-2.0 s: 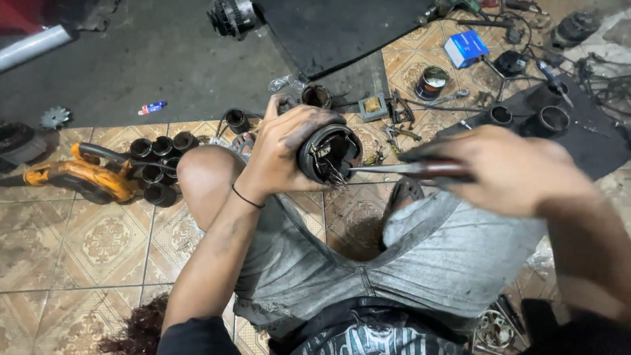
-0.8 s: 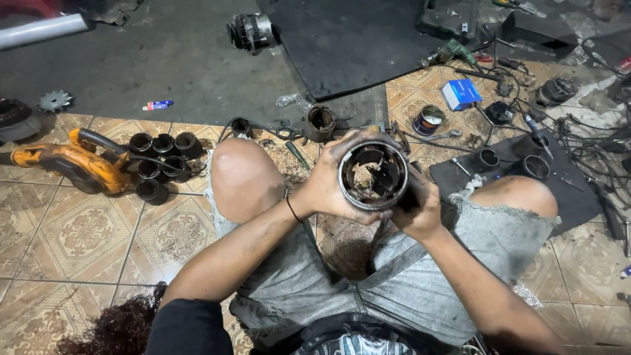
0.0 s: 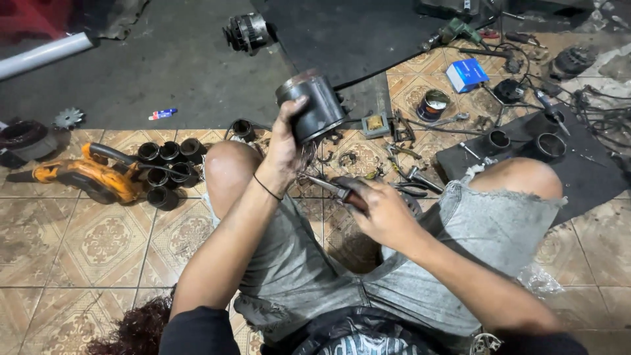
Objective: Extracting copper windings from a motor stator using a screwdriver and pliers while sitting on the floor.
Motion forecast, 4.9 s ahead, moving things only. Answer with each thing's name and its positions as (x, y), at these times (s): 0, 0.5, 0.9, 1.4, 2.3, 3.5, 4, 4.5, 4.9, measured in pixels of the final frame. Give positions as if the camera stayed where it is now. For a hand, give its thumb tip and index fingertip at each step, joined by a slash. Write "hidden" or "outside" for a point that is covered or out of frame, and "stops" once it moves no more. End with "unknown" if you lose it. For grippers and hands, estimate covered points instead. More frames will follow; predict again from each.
black cylindrical motor stator: (311, 106) (304, 115) (308, 113) (312, 115) (308, 132) (352, 152) (371, 194) (368, 199) (369, 198)
red-handled needle-nose pliers: (340, 191) (381, 168) (360, 170) (370, 155) (450, 153) (380, 154) (408, 222) (418, 235) (405, 238)
left hand: (302, 101)/(310, 95) (285, 107)/(306, 92) (288, 105)/(308, 97) (294, 110)/(307, 106) (341, 164)/(303, 104) (363, 153)/(357, 127) (368, 202)/(388, 173) (364, 202)/(381, 179) (363, 197)/(382, 184)
right hand: (347, 206)/(344, 185) (387, 184)/(382, 166) (371, 184)/(363, 168) (366, 172)/(369, 164) (454, 173)/(450, 150) (392, 179)/(409, 172) (417, 238)/(421, 244) (420, 246)/(440, 260) (409, 243)/(407, 251)

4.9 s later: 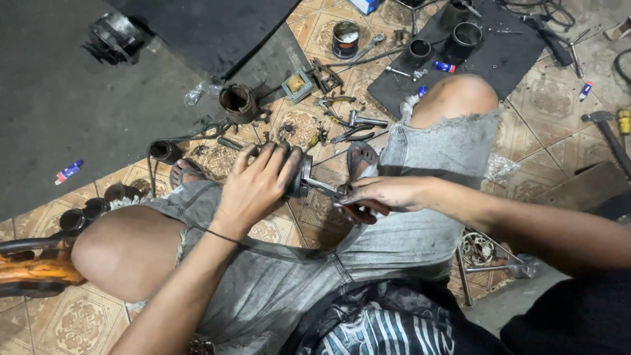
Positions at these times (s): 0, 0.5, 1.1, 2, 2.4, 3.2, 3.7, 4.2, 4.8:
black cylindrical motor stator: (289, 173) (276, 162) (259, 173) (276, 176) (273, 173) (295, 223) (290, 216) (287, 202) (264, 198)
red-handled needle-nose pliers: (340, 196) (321, 193) (337, 200) (349, 191) (339, 194) (422, 188) (368, 181) (358, 176) (392, 194)
left hand: (284, 173)/(294, 153) (270, 154)/(280, 144) (258, 159)/(262, 153) (272, 180)/(281, 158) (266, 168)/(275, 155) (302, 258)/(304, 194) (293, 256)/(298, 195) (296, 237)/(292, 188) (277, 230)/(265, 185)
right hand: (345, 200)/(347, 208) (313, 205)/(326, 212) (334, 213)/(348, 219) (358, 211)/(370, 217) (336, 206)/(350, 214) (449, 198)/(429, 186) (387, 181)/(368, 184) (374, 193)/(367, 167) (409, 204)/(394, 194)

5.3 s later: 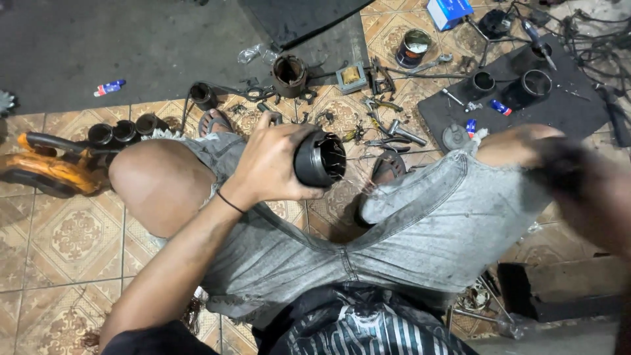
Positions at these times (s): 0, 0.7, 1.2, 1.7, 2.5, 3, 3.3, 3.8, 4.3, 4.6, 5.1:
black cylindrical motor stator: (317, 159) (319, 158) (306, 161) (287, 152) (300, 138) (283, 125) (263, 122) (255, 106) (247, 83) (260, 95) (269, 98)
red-handled needle-nose pliers: (560, 166) (396, 180) (585, 94) (481, 116) (362, 140) (510, 113) (509, 105) (507, 97) (410, 99) (331, 80) (333, 92)
left hand: (318, 194)/(319, 132) (322, 188)/(318, 131) (309, 198)/(315, 138) (291, 198)/(297, 129) (311, 176)/(307, 117) (297, 162)/(281, 104) (281, 157)/(263, 105) (283, 134)/(262, 84) (278, 105)/(221, 63) (286, 122)/(242, 76) (300, 128)/(268, 88)
right hand: (543, 183)/(543, 155) (421, 197)/(419, 180) (551, 157)/(530, 124) unknown

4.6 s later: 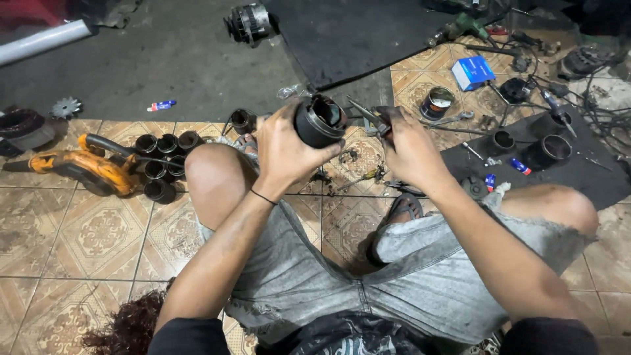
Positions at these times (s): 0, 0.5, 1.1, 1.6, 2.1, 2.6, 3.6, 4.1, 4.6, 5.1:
black cylindrical motor stator: (319, 121) (327, 125) (330, 127) (330, 136) (329, 139) (350, 151) (361, 132) (320, 100) (329, 122) (351, 154)
red-handled needle-nose pliers: (375, 120) (374, 130) (374, 129) (377, 143) (382, 153) (383, 171) (382, 174) (350, 171) (420, 144) (394, 139)
left hand: (337, 147)/(308, 104) (350, 153)/(327, 117) (350, 156)/(329, 121) (345, 171)/(336, 115) (354, 180)/(335, 113) (370, 189)/(353, 123) (383, 156)/(370, 119) (308, 72)/(316, 77) (349, 111)/(333, 110) (367, 158)/(362, 147)
right hand: (383, 141)/(387, 119) (380, 150)/(381, 127) (380, 146)/(384, 121) (397, 155)/(398, 127) (422, 171)/(412, 147) (362, 180)/(360, 172) (370, 181)/(370, 179) (352, 192)/(364, 193) (424, 171)/(426, 169) (409, 163)/(401, 141)

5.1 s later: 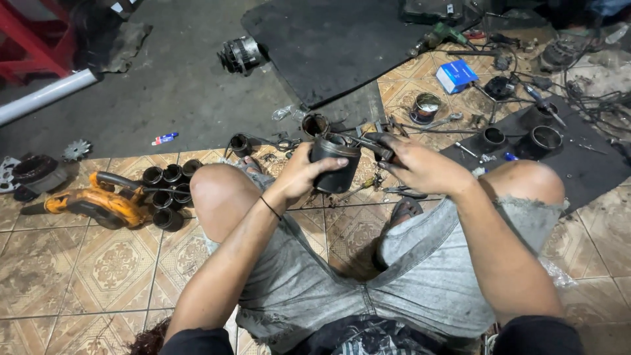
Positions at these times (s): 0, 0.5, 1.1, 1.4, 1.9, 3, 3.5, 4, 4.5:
black cylindrical motor stator: (334, 164) (330, 166) (333, 172) (333, 172) (333, 174) (328, 174) (342, 181) (329, 181) (306, 154)
red-handled needle-nose pliers: (375, 146) (373, 147) (378, 157) (380, 156) (389, 156) (382, 159) (385, 136) (492, 65) (405, 145)
left hand: (348, 165)/(345, 156) (340, 165)/(339, 157) (346, 175)/(343, 167) (347, 175)/(344, 167) (351, 178)/(347, 171) (332, 171)/(328, 158) (356, 199)/(348, 175) (334, 206)/(339, 166) (327, 158)/(309, 143)
right hand: (391, 167)/(382, 147) (393, 166)/(384, 145) (391, 174)/(382, 152) (392, 172)/(384, 153) (403, 173)/(396, 158) (389, 171)/(381, 153) (404, 144)/(401, 125) (489, 89)/(491, 73) (419, 164)/(418, 162)

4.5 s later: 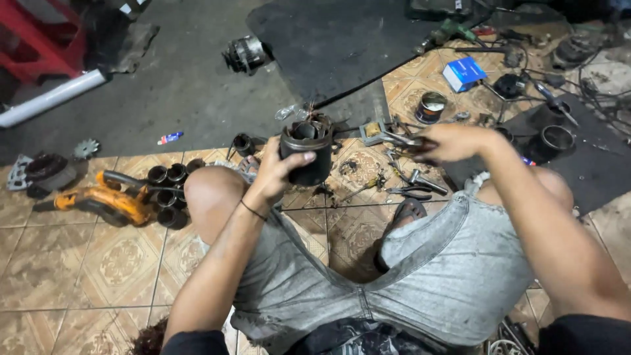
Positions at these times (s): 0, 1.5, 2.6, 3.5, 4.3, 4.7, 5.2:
black cylindrical motor stator: (307, 152) (332, 160) (322, 161) (319, 156) (319, 157) (314, 149) (262, 115)
red-handled needle-nose pliers: (409, 142) (355, 145) (369, 176) (362, 182) (353, 187) (354, 176) (337, 194)
left hand: (327, 156)/(310, 140) (344, 193)/(334, 141) (346, 190)/(322, 137) (344, 184)/(319, 132) (342, 186)/(322, 133) (324, 141)/(311, 126) (222, 97)/(259, 102)
right hand: (423, 162)/(423, 159) (367, 160)/(365, 161) (356, 190)/(352, 179) (344, 190)/(341, 184) (343, 191)/(339, 185) (346, 191)/(358, 190) (347, 210)/(353, 212)

